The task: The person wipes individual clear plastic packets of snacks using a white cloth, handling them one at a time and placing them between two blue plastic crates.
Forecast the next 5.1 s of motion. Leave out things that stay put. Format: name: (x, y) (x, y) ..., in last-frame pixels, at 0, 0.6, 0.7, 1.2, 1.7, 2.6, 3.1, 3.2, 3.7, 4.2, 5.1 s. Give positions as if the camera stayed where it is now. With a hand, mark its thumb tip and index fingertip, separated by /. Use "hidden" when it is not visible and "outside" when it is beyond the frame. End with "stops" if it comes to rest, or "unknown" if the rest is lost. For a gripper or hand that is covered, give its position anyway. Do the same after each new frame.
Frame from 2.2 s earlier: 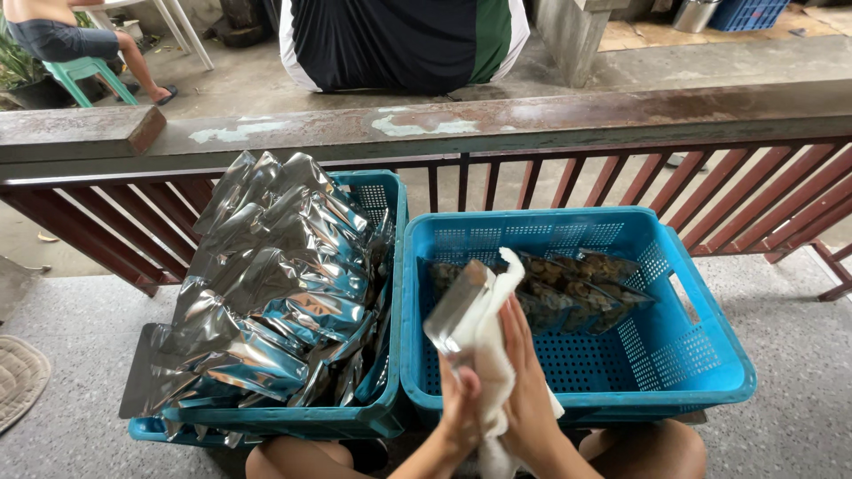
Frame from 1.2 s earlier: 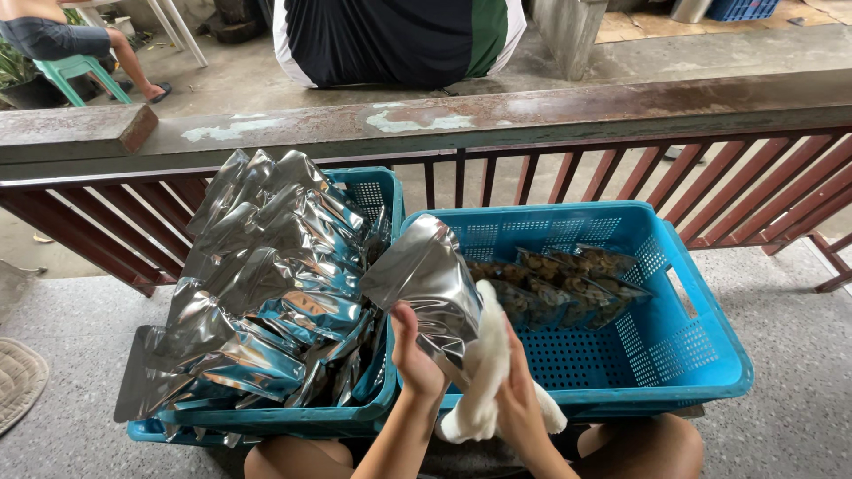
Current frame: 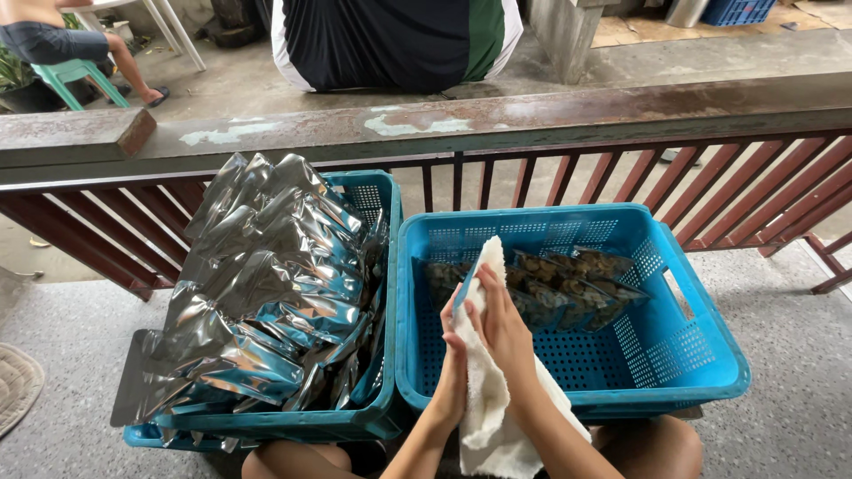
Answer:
white cloth: (493, 386) (489, 372) (479, 367) (480, 396) (489, 393) (503, 406) (503, 406) (503, 406) (503, 406) (505, 389) (548, 383)
clear foil-backed snack packet: (466, 299) (461, 307) (453, 293) (420, 301) (415, 296) (453, 316) (449, 288) (449, 288) (439, 297) stops
clear foil-backed snack packet: (309, 315) (309, 315) (309, 315) (309, 315) (309, 315) (309, 315) (309, 315) (309, 315) (309, 315) (298, 317) (299, 294)
left hand: (443, 335)/(464, 287) (446, 332)/(462, 292) (427, 312)/(458, 282) (370, 286)/(401, 260) (374, 280)/(403, 257) (448, 308)/(448, 303) (438, 283)/(440, 280) (438, 288)/(439, 285) (460, 304)/(448, 286) (303, 304)/(251, 309) (301, 287)/(286, 290)
right hand: (470, 305)/(485, 272) (465, 324)/(498, 273) (446, 336)/(492, 283) (453, 400)/(484, 350) (501, 449)/(485, 385) (480, 317)/(479, 315) (465, 302)/(461, 299) (463, 300)/(463, 299) (473, 327)/(506, 340) (522, 345)/(513, 353) (564, 330)/(547, 321)

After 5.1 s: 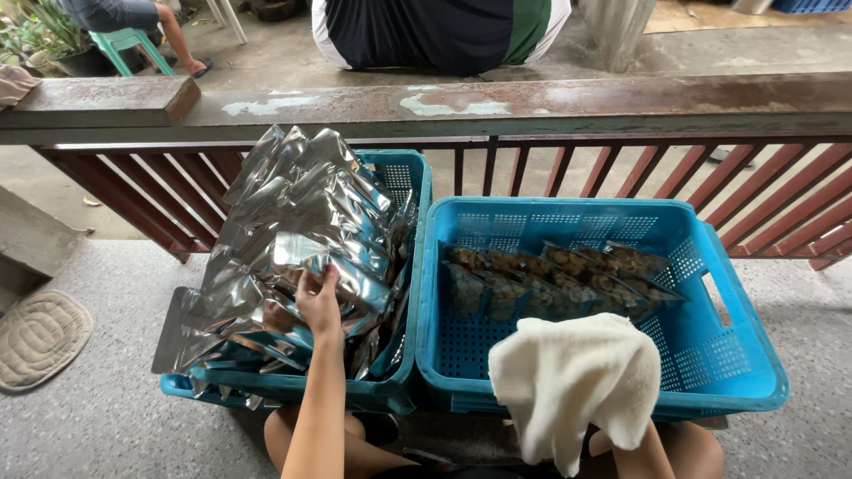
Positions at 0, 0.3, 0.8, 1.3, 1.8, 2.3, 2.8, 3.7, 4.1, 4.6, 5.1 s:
white cloth: (575, 379) (571, 380) (560, 382) (553, 360) (592, 348) (560, 358) (553, 358) (551, 364) (561, 367) (563, 356) (566, 354)
clear foil-backed snack packet: (333, 271) (395, 276) (500, 333) (509, 376) (513, 375) (520, 386) (518, 388) (509, 387) (508, 387) (507, 383) (504, 379)
left hand: (336, 265)/(321, 267) (417, 310)/(384, 289) (529, 383)/(546, 332) (541, 282)/(533, 289) (528, 283)/(526, 286) (535, 298)/(545, 298) (531, 293)/(544, 293) (527, 303)/(541, 297) (524, 298)/(536, 296) (516, 292)/(525, 296) (523, 282)/(535, 285)
right hand: (598, 327)/(581, 316) (560, 342)/(543, 332) (588, 349)/(578, 336) (565, 325)/(564, 311) (568, 319)/(586, 292) (547, 317)/(560, 293) (537, 319)/(539, 298) (553, 335)/(542, 309) (557, 336)/(550, 305) (548, 340)/(556, 324) (560, 338)/(556, 324)

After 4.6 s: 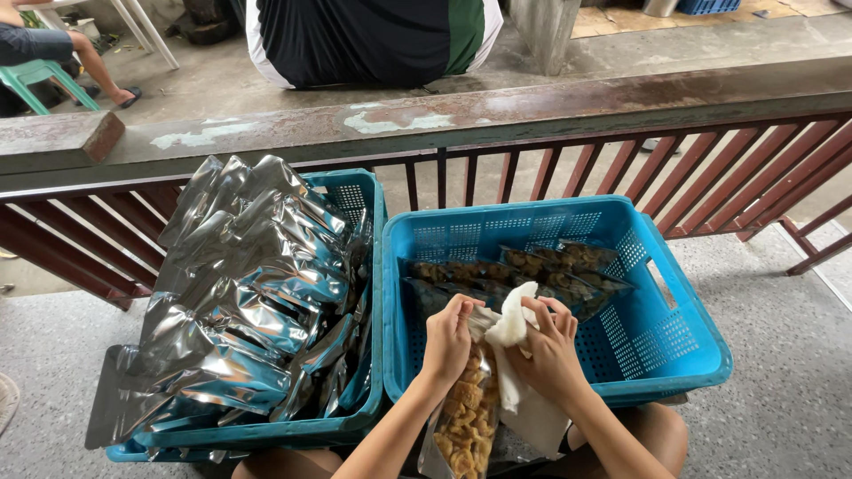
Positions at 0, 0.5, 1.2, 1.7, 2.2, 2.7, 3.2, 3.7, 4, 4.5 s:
white cloth: (522, 359) (524, 357) (524, 361) (537, 346) (523, 369) (528, 372) (523, 367) (512, 363) (507, 348) (508, 358)
clear foil-backed snack packet: (469, 397) (464, 393) (463, 393) (466, 391) (468, 404) (464, 400) (464, 400) (454, 388) (460, 367) (473, 376)
left hand: (467, 304)/(477, 307) (472, 294)/(483, 296) (463, 294)/(475, 299) (462, 307)/(462, 309) (472, 327)/(479, 309) (459, 312)/(459, 315) (460, 314)/(466, 307) (456, 313)/(431, 288) (484, 357)/(450, 314) (514, 418)/(457, 328)
right hand: (503, 348)/(509, 330) (514, 344)/(509, 331) (507, 342)/(504, 324) (519, 335)/(521, 312) (498, 323)/(490, 322) (519, 350)/(502, 336) (502, 337)/(492, 322) (513, 328)/(513, 327) (506, 322)/(484, 334) (479, 328)/(469, 293)

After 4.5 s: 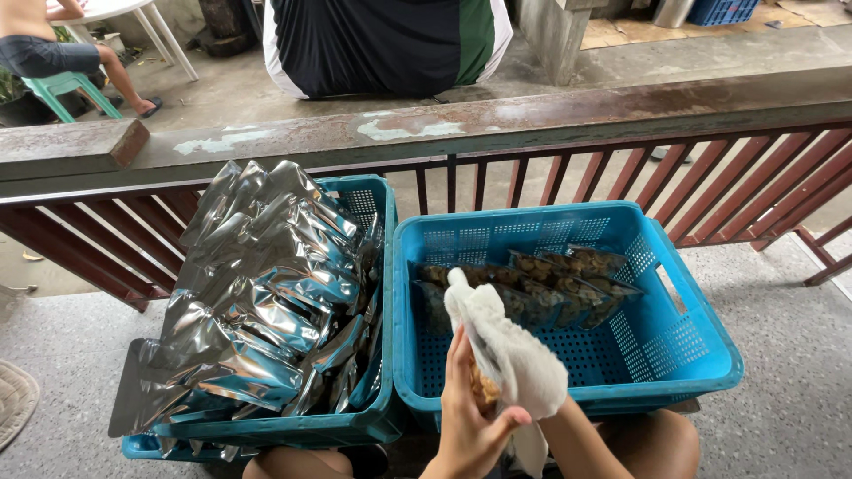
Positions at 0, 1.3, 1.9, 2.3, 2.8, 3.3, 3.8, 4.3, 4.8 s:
white cloth: (516, 357) (486, 369) (499, 385) (492, 379) (447, 356) (444, 356) (450, 372) (449, 372) (493, 403)
clear foil-backed snack packet: (482, 373) (433, 333) (414, 315) (440, 308) (453, 312) (435, 322) (420, 313) (423, 311) (396, 310)
left hand: (523, 410)/(467, 325) (443, 384)/(449, 324) (385, 340)/(395, 284) (405, 303)/(404, 276) (401, 343)/(448, 313) (407, 345)/(454, 317) (361, 337)/(401, 297) (360, 328)/(415, 289) (321, 315)/(359, 267)
right hand: (488, 326)/(478, 293) (446, 377)/(482, 326) (508, 380)/(494, 356) (507, 419)/(492, 376) (440, 380)/(434, 310) (432, 360)/(464, 299) (422, 390)/(475, 317) (426, 402)/(485, 324) (462, 453)/(472, 396)

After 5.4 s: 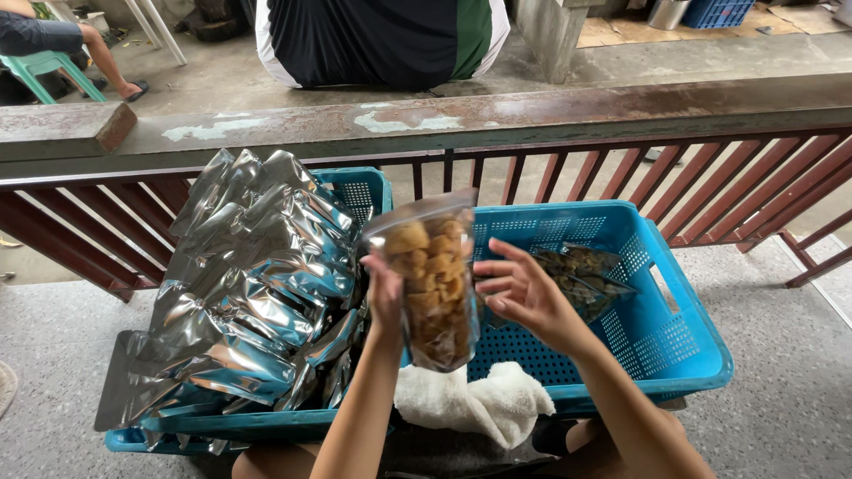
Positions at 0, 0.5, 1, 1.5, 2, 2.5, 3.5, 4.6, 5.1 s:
white cloth: (473, 402) (473, 402) (473, 402) (473, 402) (473, 402) (467, 397) (525, 383) (524, 376) (565, 356)
clear foil-backed snack packet: (429, 282) (533, 312) (596, 332) (604, 327) stops
clear foil-backed snack packet: (301, 278) (301, 278) (301, 278) (301, 278) (301, 278) (269, 310) (341, 280) (461, 378) (469, 376)
left hand: (360, 262)/(391, 225) (509, 293)/(517, 286) (579, 328)/(582, 328) (606, 314)/(585, 296) (479, 279)/(474, 259) (273, 289)/(257, 290) (345, 291)/(319, 266) (512, 312)/(497, 308) (507, 313)/(496, 303)
right hand: (493, 308)/(489, 251) (567, 313)/(560, 294) (628, 328)/(616, 316) (629, 333)/(625, 321) (616, 300)/(628, 297) (501, 356)/(503, 368) (615, 351)/(581, 344) (535, 355)/(529, 343) (555, 338)/(555, 316)

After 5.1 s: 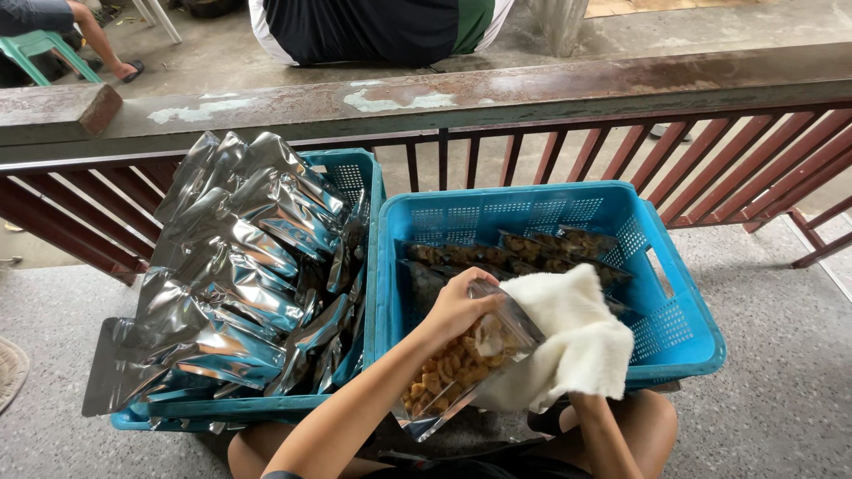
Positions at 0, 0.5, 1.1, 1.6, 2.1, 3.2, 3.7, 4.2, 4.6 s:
white cloth: (562, 339) (524, 353) (529, 353) (521, 354) (523, 354) (521, 354) (529, 375) (564, 326) (531, 340)
clear foil-backed snack packet: (466, 359) (462, 367) (465, 370) (464, 373) (464, 373) (466, 367) (468, 363) (478, 370) (475, 375)
left hand: (503, 297)/(492, 287) (499, 298)/(503, 310) (510, 301)/(514, 303) (506, 287)/(512, 301) (507, 285)/(516, 297) (506, 282)/(519, 288) (503, 288)/(507, 300) (498, 298)/(502, 302) (489, 313)/(493, 313)
right hand: (551, 322)/(552, 300) (519, 314)/(515, 301) (543, 315)/(529, 275) (512, 322)/(507, 311) (530, 319)/(514, 315) (529, 325)/(522, 304) (552, 346)/(538, 333) (613, 301)/(572, 295) (508, 319)/(510, 313)

